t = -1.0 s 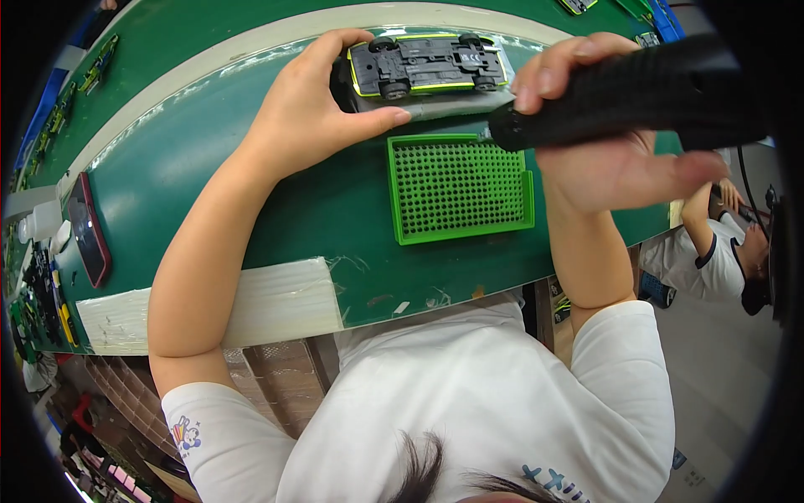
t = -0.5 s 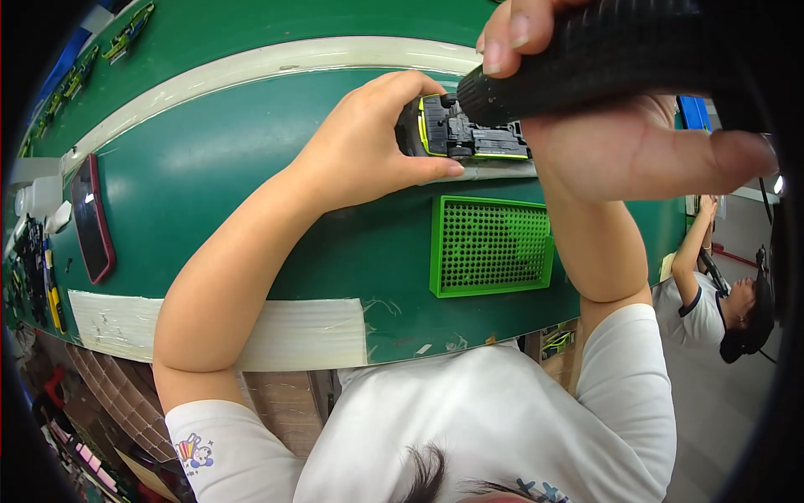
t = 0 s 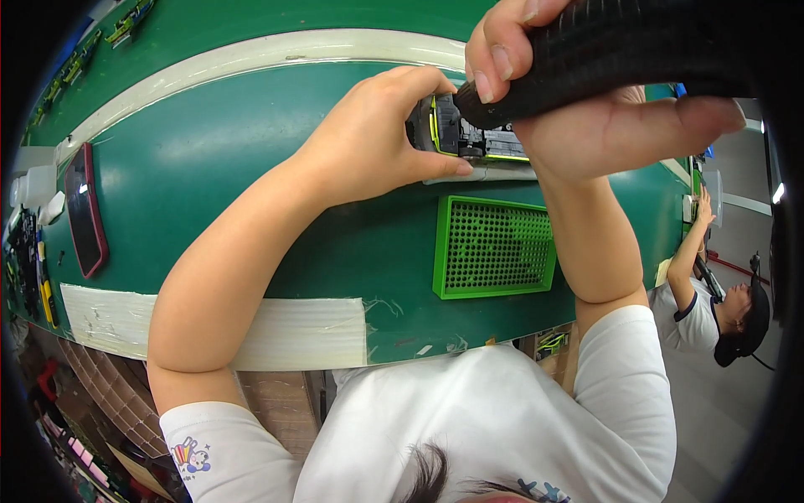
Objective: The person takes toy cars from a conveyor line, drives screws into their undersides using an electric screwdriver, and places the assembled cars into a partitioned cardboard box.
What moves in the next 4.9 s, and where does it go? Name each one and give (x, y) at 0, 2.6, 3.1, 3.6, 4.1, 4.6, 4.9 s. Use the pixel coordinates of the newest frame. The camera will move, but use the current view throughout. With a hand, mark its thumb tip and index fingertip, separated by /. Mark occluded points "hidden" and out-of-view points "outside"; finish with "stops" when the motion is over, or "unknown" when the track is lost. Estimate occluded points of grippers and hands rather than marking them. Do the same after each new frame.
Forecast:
black electric screwdriver: (603, 57) (700, 147) (740, 178) (733, 167) (694, 142) (692, 247) (663, 226)
lime green toy car: hidden outside outside outside (507, 125) stops
left hand: (459, 171)/(445, 104) (200, 420)/(199, 430) (73, 156)/(61, 140) outside (489, 162)/(496, 106) (492, 146)/(500, 112) (500, 150)/(507, 115)
right hand: (740, 149)/outside (759, 168)/(724, 110) (765, 236)/(743, 149) (763, 227)/(726, 135) (729, 209)/(696, 132) (716, 358)/(691, 227) (688, 325)/(633, 192)

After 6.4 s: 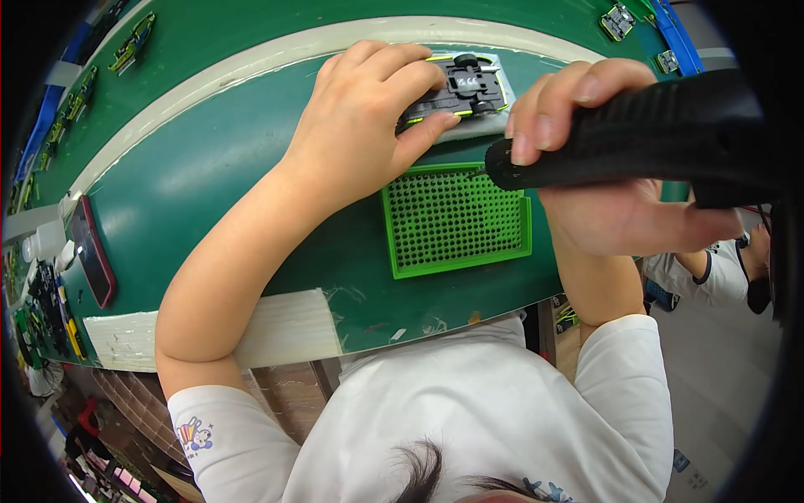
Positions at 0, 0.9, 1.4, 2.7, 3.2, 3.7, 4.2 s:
black electric screwdriver: (628, 138) (622, 29) (628, 40) (618, 136) (635, 131) (640, 91) outside
lime green toy car: (440, 91) (446, 96) (437, 96) (436, 94) (430, 93) (419, 94) (422, 95)
left hand: (436, 119)/(430, 83) (428, 131)/(429, 93) (432, 127)/(430, 91) (436, 118)/(436, 86) (442, 112)/(430, 52) (388, 149)/(347, 63) (384, 144)/(360, 67)
right hand: (731, 298)/(581, 94) (723, 169)/(580, 6) (721, 151)/(586, 6) (698, 265)/(543, 103) (688, 267)/(527, 103) (754, 283)/(593, 24) (728, 89)/outside

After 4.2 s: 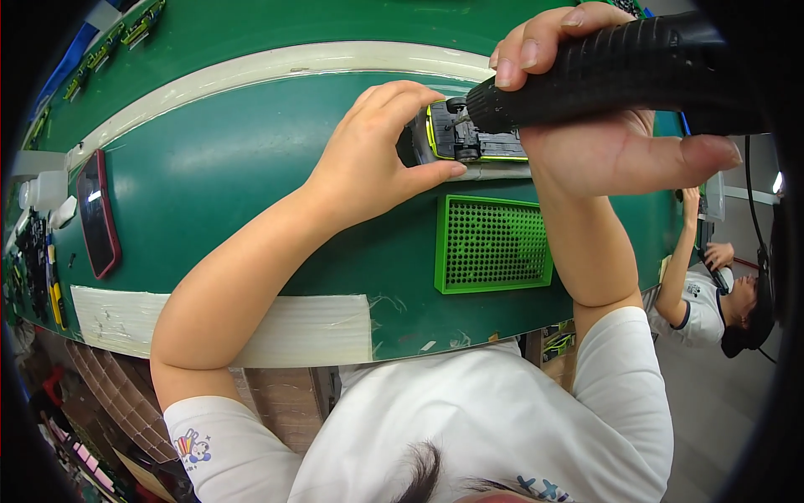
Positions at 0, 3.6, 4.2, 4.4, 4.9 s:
black electric screwdriver: (609, 75) (749, 178) (727, 159) (706, 142) (699, 167)
lime green toy car: (625, 69) (625, 69) outside (570, 43) (532, 141)
left hand: (444, 167)/(440, 92) (105, 375)/(96, 374) (479, 10)/outside (505, 59)/(499, 24) (488, 157)/(499, 119)

